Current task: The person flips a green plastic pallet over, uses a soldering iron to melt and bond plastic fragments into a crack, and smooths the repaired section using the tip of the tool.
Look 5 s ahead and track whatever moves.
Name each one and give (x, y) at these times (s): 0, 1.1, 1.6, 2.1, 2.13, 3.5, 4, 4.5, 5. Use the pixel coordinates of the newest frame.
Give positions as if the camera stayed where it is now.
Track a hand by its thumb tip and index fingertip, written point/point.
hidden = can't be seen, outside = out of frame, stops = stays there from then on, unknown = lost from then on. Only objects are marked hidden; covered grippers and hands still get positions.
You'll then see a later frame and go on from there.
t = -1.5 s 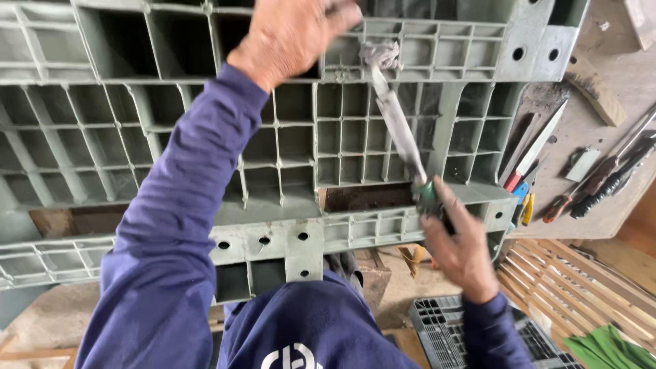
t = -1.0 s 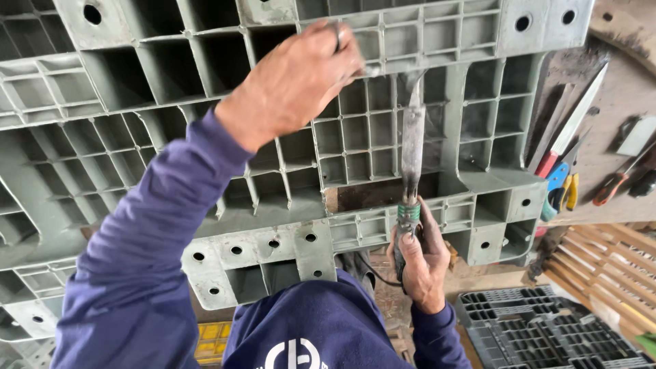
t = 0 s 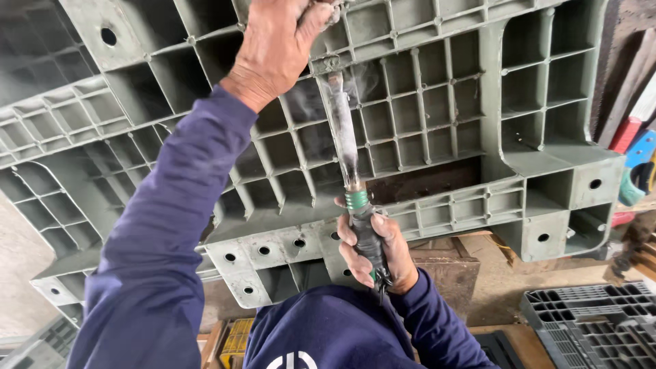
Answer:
green-handled soldering iron: (353, 179) (378, 191) (442, 156) (470, 95) (468, 93) (442, 72) (441, 75) (452, 81) (436, 69)
crumpled grey-white rag: (328, 10) (313, 66) (331, 80) (331, 78) (330, 78) (322, 77) (323, 75) (330, 79) (320, 74)
left hand: (331, 10)/(323, 4) (293, 70)/(303, 65) (317, 84)/(320, 76) (320, 85)/(318, 77) (318, 83)/(317, 76) (308, 79)/(311, 90) (311, 79)/(314, 82) (318, 79)/(319, 88) (304, 80)/(308, 90)
right hand: (378, 214)/(337, 197) (389, 236)/(363, 203) (439, 219)/(434, 177) (520, 164)/(513, 78) (518, 162)/(509, 77) (495, 115)/(482, 45) (491, 130)/(482, 46) (519, 135)/(487, 54) (485, 123)/(459, 32)

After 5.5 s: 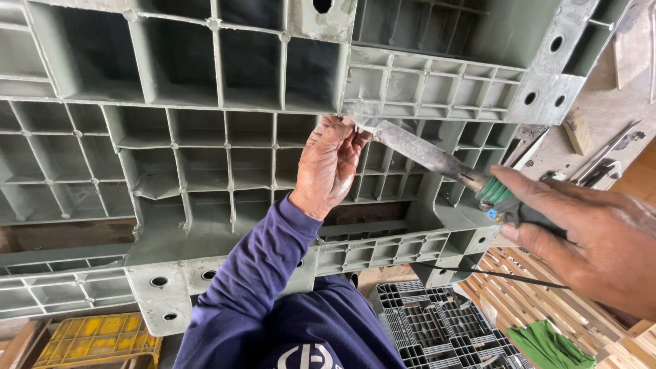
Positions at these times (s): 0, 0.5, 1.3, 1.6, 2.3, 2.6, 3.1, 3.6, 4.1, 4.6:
green-handled soldering iron: (469, 177) (413, 249) (433, 251) (434, 253) (411, 239) (428, 226) (435, 209) (463, 194) (455, 177) (458, 169)
crumpled grey-white rag: (360, 128) (363, 124) (390, 147) (358, 139) (355, 134) (351, 130) (350, 127) (353, 126) (346, 120) (347, 123)
left hand: (343, 122)/(341, 126) (359, 128)/(360, 117) (389, 149)/(389, 141) (357, 150)/(361, 123) (348, 148)/(351, 115) (348, 142)/(348, 115) (344, 133)/(346, 118) (340, 122)/(346, 118) (333, 117)/(339, 113) (330, 113)/(341, 114)
right hand: (507, 235)/(503, 175) (440, 298)/(406, 264) (453, 302)/(418, 257) (449, 306)/(411, 259) (417, 289)/(395, 251) (433, 274)/(452, 226) (438, 263)/(455, 217) (487, 262)/(493, 200) (488, 247)/(499, 173) (502, 244)/(494, 174)

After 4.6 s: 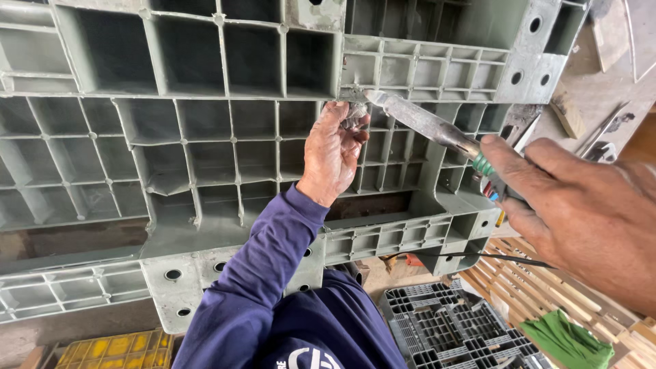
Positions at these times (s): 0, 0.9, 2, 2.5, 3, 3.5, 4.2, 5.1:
green-handled soldering iron: (466, 147) (481, 152) (492, 150) (477, 147) (476, 146) (478, 154) (478, 152) (377, 190)
crumpled grey-white rag: (355, 113) (361, 113) (361, 114) (360, 117) (363, 116) (362, 116) (363, 115) (380, 17)
left hand: (339, 104)/(349, 105) (346, 104)/(354, 108) (347, 105)/(350, 110) (348, 105)/(350, 109) (350, 106)/(352, 112) (349, 107)/(350, 112) (349, 107)/(353, 109) (395, 21)/(389, 10)
right hand: (516, 214)/(502, 148) (528, 211)/(512, 152) (545, 203)/(525, 145) (523, 197)/(506, 138) (521, 197)/(508, 140) (541, 217)/(541, 193) (528, 207)/(509, 144) (406, 214)/(363, 195)

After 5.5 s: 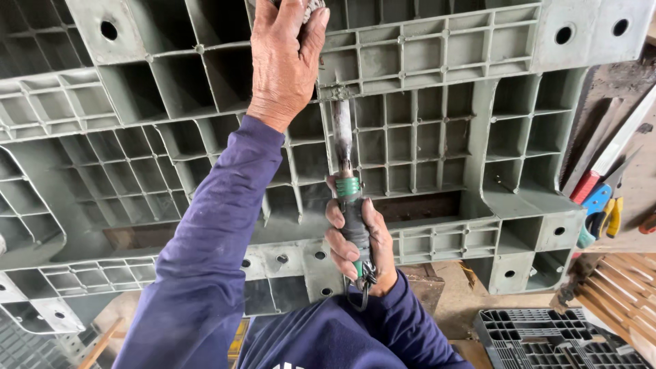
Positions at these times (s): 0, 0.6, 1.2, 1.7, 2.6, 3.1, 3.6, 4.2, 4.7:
green-handled soldering iron: (346, 174) (342, 169) (343, 175) (372, 200) (471, 192) (465, 158) (448, 150) (461, 129) (479, 128)
crumpled grey-white rag: (311, 9) (304, 12) (309, 13) (300, 103) (330, 109) (326, 109) (323, 109) (320, 108) (333, 110)
left hand: (324, 11)/outside (323, 11)/(314, 2) (321, 14)/outside (300, 110)/(294, 87) (325, 112)/(324, 112) (322, 112)/(317, 112) (320, 111)/(317, 112) (313, 111)/(312, 113) (325, 114)/(325, 110)
right hand: (373, 199)/(331, 178) (366, 189)/(333, 200) (369, 196)/(336, 209) (391, 236)/(362, 214) (507, 274)/(496, 247) (518, 240)/(521, 169) (494, 220)/(486, 137) (558, 193)/(547, 149) (541, 191)/(510, 116)

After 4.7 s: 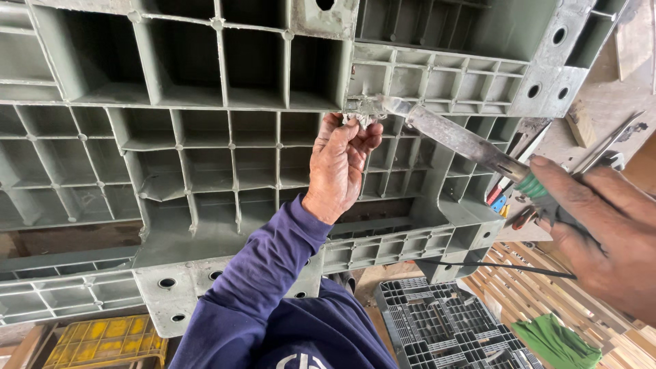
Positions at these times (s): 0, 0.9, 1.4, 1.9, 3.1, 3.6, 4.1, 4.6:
green-handled soldering iron: (507, 167) (492, 193) (481, 176) (491, 159) (477, 162) (477, 166) (456, 229) (374, 218)
crumpled grey-white rag: (359, 121) (283, 132) (357, 146) (354, 146) (364, 145) (365, 147) (363, 150) (333, 110)
left hand: (350, 123)/(348, 119) (272, 143)/(266, 130) (347, 137)/(350, 124) (344, 133)/(345, 123) (358, 137)/(361, 127) (364, 137)/(369, 128) (358, 142)/(362, 127) (351, 98)/(359, 75)
right hand: (553, 224)/(542, 165) (512, 242)/(520, 188) (516, 231)/(516, 195) (558, 214)/(537, 174) (542, 218)/(528, 184) (524, 220)/(507, 159) (464, 284)/(452, 250) (393, 252)/(356, 240)

